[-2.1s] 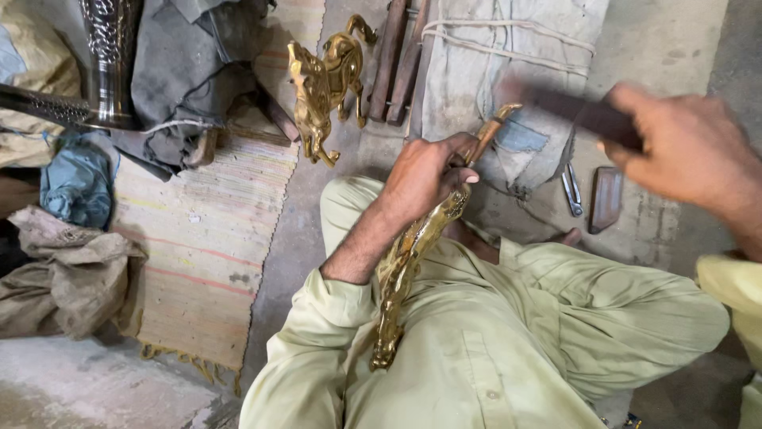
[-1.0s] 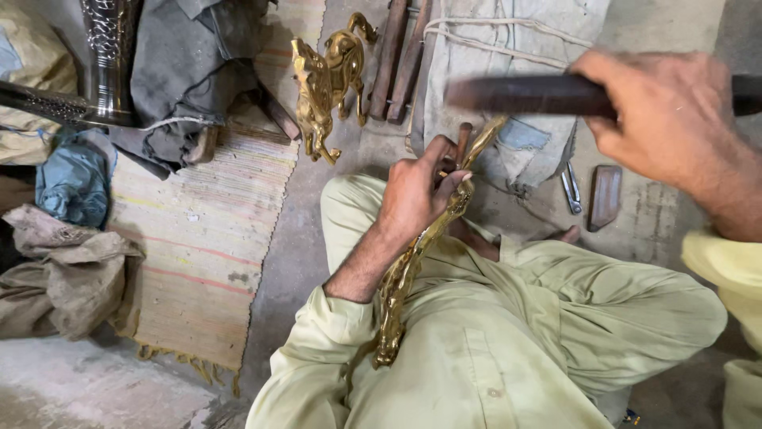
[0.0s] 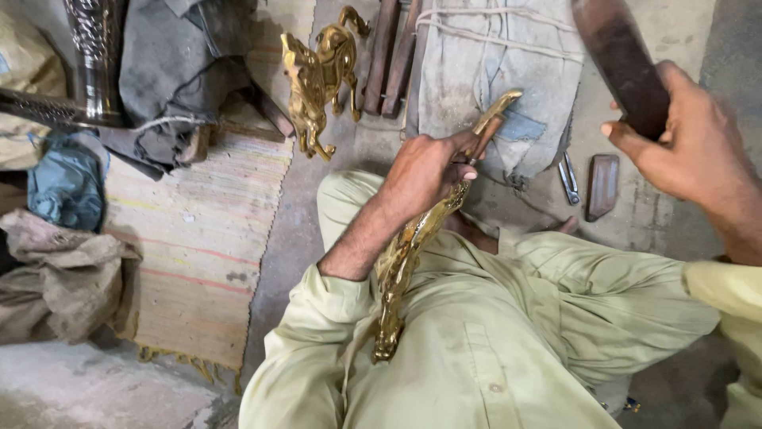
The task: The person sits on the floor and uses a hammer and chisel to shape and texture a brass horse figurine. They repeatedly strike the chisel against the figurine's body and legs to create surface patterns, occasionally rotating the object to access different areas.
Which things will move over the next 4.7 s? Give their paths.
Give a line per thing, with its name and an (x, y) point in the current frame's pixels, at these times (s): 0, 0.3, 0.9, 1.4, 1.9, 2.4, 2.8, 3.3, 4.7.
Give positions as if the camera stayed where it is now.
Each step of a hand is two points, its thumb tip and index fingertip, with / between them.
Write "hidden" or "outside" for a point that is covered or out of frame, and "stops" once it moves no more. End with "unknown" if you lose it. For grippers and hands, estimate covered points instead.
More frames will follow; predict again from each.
small chisel: (481, 142) (461, 132) (458, 155) (478, 154) (466, 141) (464, 142) (458, 159) (471, 153) (460, 149)
dark wooden mallet stick: (629, 72) (603, 101) (569, 109) (608, 89) (604, 117) (585, 82) (563, 107) (597, 104) (573, 104)
left hand: (480, 174)/(479, 147) (465, 164)/(457, 134) (463, 179)/(445, 161) (473, 180)/(470, 156) (469, 168)/(463, 140) (465, 171)/(458, 147) (461, 178)/(448, 159) (466, 181)/(464, 159) (462, 174)/(452, 153)
right hand: (607, 126)/(627, 98) (612, 141)/(628, 115) (607, 120)/(589, 92) (617, 123)/(624, 97) (624, 149)/(628, 120) (612, 114)/(620, 94) (587, 111)/(575, 87) (612, 136)/(618, 111) (605, 123)/(592, 92)

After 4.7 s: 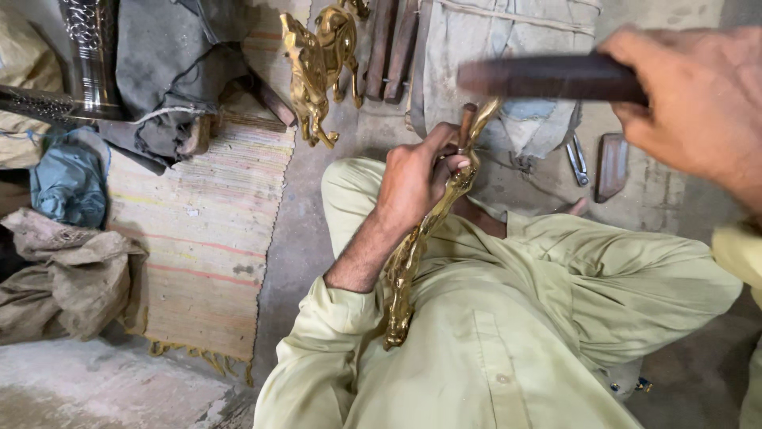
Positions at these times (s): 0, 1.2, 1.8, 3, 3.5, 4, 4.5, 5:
small chisel: (464, 131) (444, 150) (488, 149) (437, 162) (468, 166) (486, 163) (458, 158) (443, 163)
dark wooden mallet stick: (583, 77) (572, 136) (618, 112) (540, 101) (584, 131) (607, 149) (585, 110) (559, 116)
left hand: (467, 157)/(456, 135) (456, 173)/(445, 152) (485, 176)/(485, 146) (454, 176)/(434, 168) (451, 183)/(464, 164) (478, 184)/(481, 157) (454, 177)/(454, 156) (460, 177)/(443, 163)
right hand: (618, 96)/(604, 63) (577, 176)/(599, 146) (629, 142)/(638, 110) (583, 120)/(564, 76) (623, 136)/(616, 110) (639, 169)/(635, 148) (623, 127)/(612, 95) (614, 138)/(585, 93)

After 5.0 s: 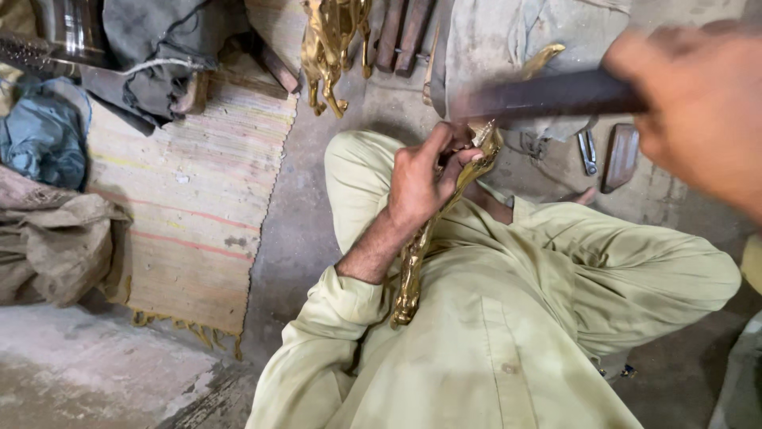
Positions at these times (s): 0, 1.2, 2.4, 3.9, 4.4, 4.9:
small chisel: (458, 138) (492, 147) (464, 137) (487, 156) (478, 136) (444, 146)
dark wooden mallet stick: (589, 93) (619, 146) (599, 99) (621, 153) (715, 84) (578, 108)
left hand: (475, 154)/(459, 138) (474, 168)/(489, 141) (470, 156)/(466, 141) (470, 169)/(494, 152) (466, 157)/(475, 138) (462, 159)/(456, 147)
right hand: (644, 120)/(622, 69) (659, 150)/(657, 128) (645, 117)/(638, 92) (676, 165)/(666, 132) (676, 141)/(672, 101) (652, 121)/(621, 84)

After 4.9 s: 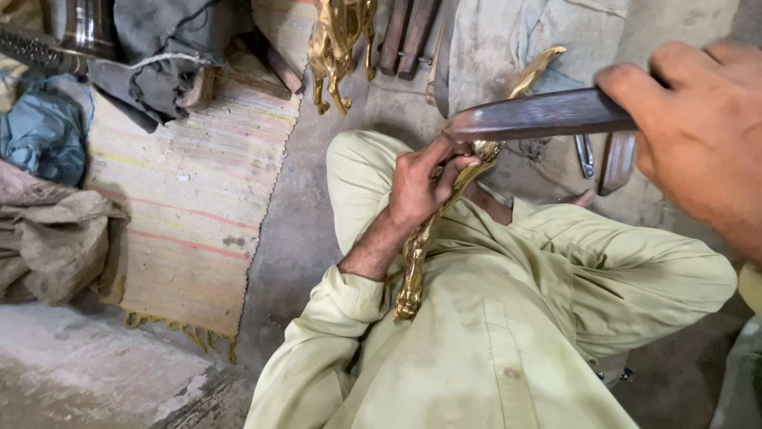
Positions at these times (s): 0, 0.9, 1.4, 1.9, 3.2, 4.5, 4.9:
brass horse figurine: (445, 203) (450, 194) (453, 180) (456, 179) (483, 197) (494, 190) (521, 169)
small chisel: (450, 145) (449, 160) (415, 219) (416, 263) (592, 304) (676, 299) (608, 330)
dark wooden mallet stick: (583, 111) (573, 132) (593, 214) (485, 206) (513, 210) (527, 190) (543, 194)
left hand: (467, 159)/(462, 147) (469, 164)/(459, 153) (440, 238)/(423, 234) (431, 277)/(423, 264) (576, 316)/(591, 301) (620, 309)/(655, 285) (556, 329)/(598, 310)
right hand: (652, 126)/(624, 89) (630, 144)/(608, 113) (557, 214)/(561, 219) (457, 227)/(463, 205) (503, 248)/(475, 214) (513, 245)/(500, 202) (513, 238)/(504, 226)

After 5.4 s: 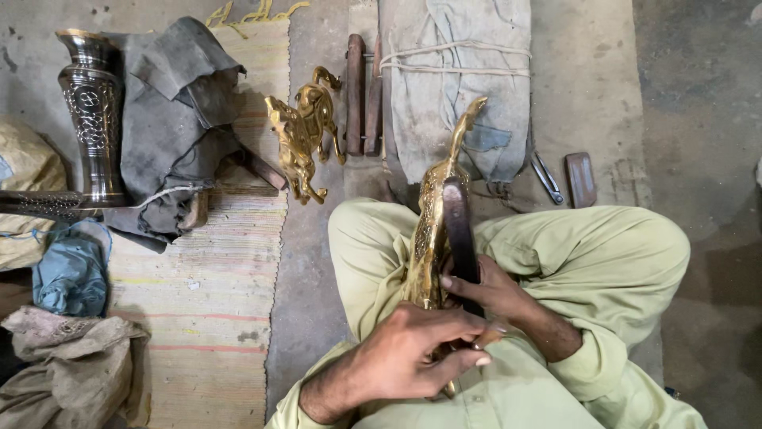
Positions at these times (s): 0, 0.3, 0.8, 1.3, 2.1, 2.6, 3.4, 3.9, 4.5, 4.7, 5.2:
brass horse figurine: (431, 232) (437, 231) (440, 235) (436, 237) (427, 248) (429, 244) (433, 245) (430, 242) (427, 244) (426, 245) (425, 250)
small chisel: (486, 330) (398, 203) (434, 181) (440, 189) (454, 178) (436, 179) (415, 201) (432, 191) (431, 181) (428, 178) (409, 199)
dark wooden mallet stick: (462, 248) (540, 226) (572, 186) (560, 172) (579, 159) (535, 125) (531, 143) (543, 154) (563, 141) (580, 99) (488, 146)
left hand: (474, 356)/(480, 333) (415, 223)/(402, 211) (447, 195)/(437, 184) (438, 194)/(443, 183) (455, 199)/(454, 172) (431, 197)/(433, 176) (433, 204)/(424, 185) (429, 202)/(439, 193) (431, 198)/(438, 171) (427, 199)/(427, 173) (430, 207)/(412, 193)
right hand: (445, 281)/(446, 274) (511, 240)/(515, 239) (563, 217)/(575, 185) (589, 174)/(580, 139) (616, 186)/(609, 154) (581, 132)/(546, 94) (559, 144)/(535, 120) (581, 157)/(564, 128) (604, 159)/(594, 130) (575, 143)/(575, 103) (525, 139)/(498, 113)

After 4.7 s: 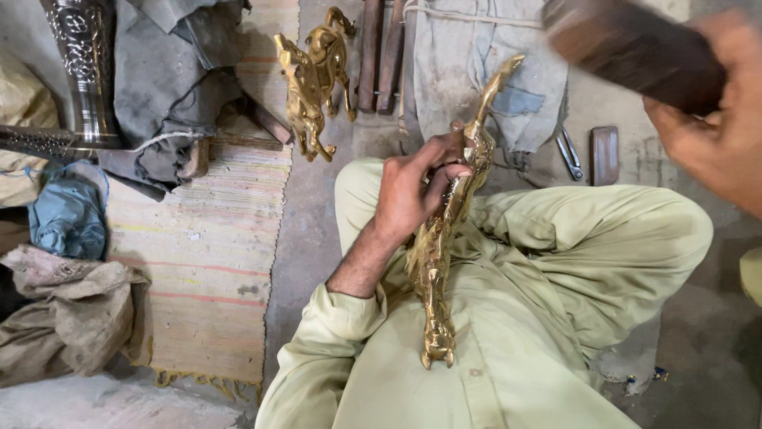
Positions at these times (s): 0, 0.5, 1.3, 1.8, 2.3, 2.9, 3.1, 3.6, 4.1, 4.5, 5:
small chisel: (455, 143) (431, 166) (448, 166) (487, 159) (461, 152) (449, 159) (452, 158) (478, 154) (464, 147) (457, 156) (454, 160)
dark wooden mallet stick: (649, 57) (539, 108) (589, 125) (601, 131) (617, 86) (564, 82) (570, 96) (613, 98) (602, 128) (566, 103) (561, 110)
left hand: (451, 166)/(455, 137) (452, 176)/(434, 160) (453, 177)/(457, 166) (478, 180)/(484, 148) (455, 176)/(460, 147) (454, 181)/(446, 158) (450, 181)/(451, 157) (473, 181)/(473, 152) (466, 176)/(460, 143) (462, 181)/(453, 152) (459, 185)/(447, 163)
right hand: (633, 110)/(642, 63) (584, 102)/(558, 68) (645, 134)/(622, 91) (647, 144)/(640, 109) (627, 123)/(626, 77) (609, 119)/(587, 76) (615, 118)/(600, 82) (631, 142)/(633, 108) (634, 158)/(628, 124) (617, 113)/(595, 76) (608, 119)/(585, 87)

